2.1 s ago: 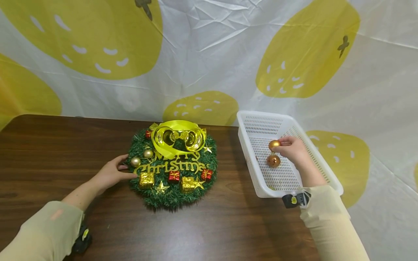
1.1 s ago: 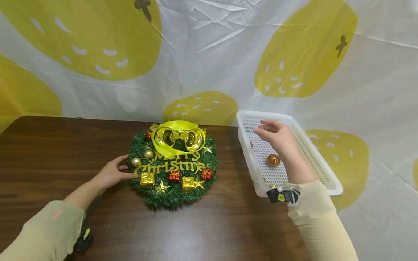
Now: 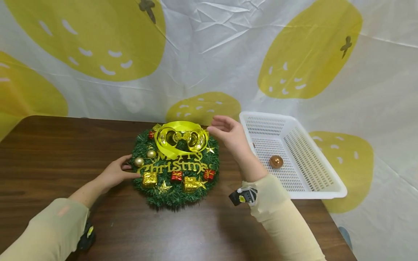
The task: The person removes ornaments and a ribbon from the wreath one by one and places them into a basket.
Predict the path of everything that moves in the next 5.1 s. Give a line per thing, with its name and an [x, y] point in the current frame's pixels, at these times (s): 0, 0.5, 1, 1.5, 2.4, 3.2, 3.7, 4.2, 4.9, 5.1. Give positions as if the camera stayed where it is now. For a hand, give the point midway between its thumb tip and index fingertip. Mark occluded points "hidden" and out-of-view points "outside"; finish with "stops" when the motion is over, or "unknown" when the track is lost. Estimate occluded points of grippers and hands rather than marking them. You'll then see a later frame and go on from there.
pale gold ball ornament: [152, 154] [152, 154] [152, 154] [152, 154] hidden [152, 155] [153, 153] [155, 146] [170, 137] [177, 135]
right hand: [213, 123] [196, 128] [179, 132] [164, 137] [156, 146] [154, 152] [155, 150] [158, 145] [173, 136] [179, 134]

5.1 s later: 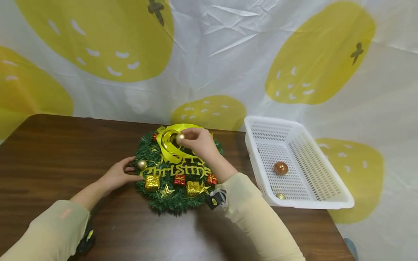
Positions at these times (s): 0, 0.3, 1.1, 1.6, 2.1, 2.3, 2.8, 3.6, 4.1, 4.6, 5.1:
pale gold ball ornament: [180, 138] [194, 135] [217, 130] [240, 132] [262, 135] [270, 139] [277, 147] [263, 164] stops
right hand: [183, 137] [196, 135] [219, 130] [240, 131] [262, 134] [268, 137] [275, 145] [263, 131] [229, 118] [208, 117] [185, 125]

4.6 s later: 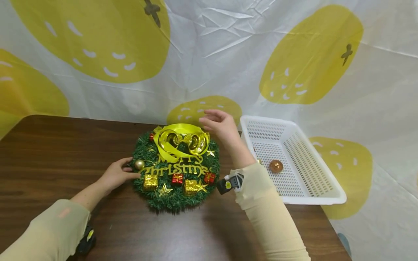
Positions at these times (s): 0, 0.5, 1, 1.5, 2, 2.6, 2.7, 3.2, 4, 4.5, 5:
pale gold ball ornament: [140, 165] [140, 165] [140, 165] [140, 165] [140, 165] [139, 165] [138, 165] [139, 164] [148, 149] [159, 140] [174, 133]
right hand: [204, 117] [182, 124] [163, 136] [153, 148] [147, 155] [143, 161] [143, 161] [143, 161] [151, 147] [162, 139] [176, 130]

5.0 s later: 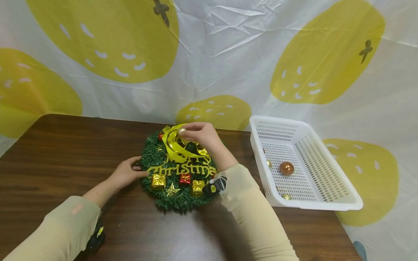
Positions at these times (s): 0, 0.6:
pale gold ball ornament: [182, 133] [203, 129]
right hand: [184, 130] [202, 128]

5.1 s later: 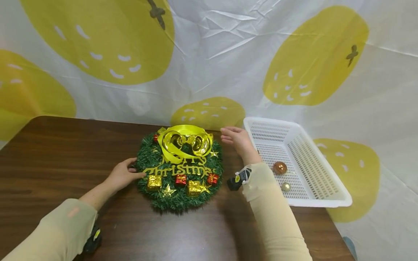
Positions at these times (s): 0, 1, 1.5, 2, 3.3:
right hand: [225, 129] [215, 139] [212, 141] [213, 140] [222, 125]

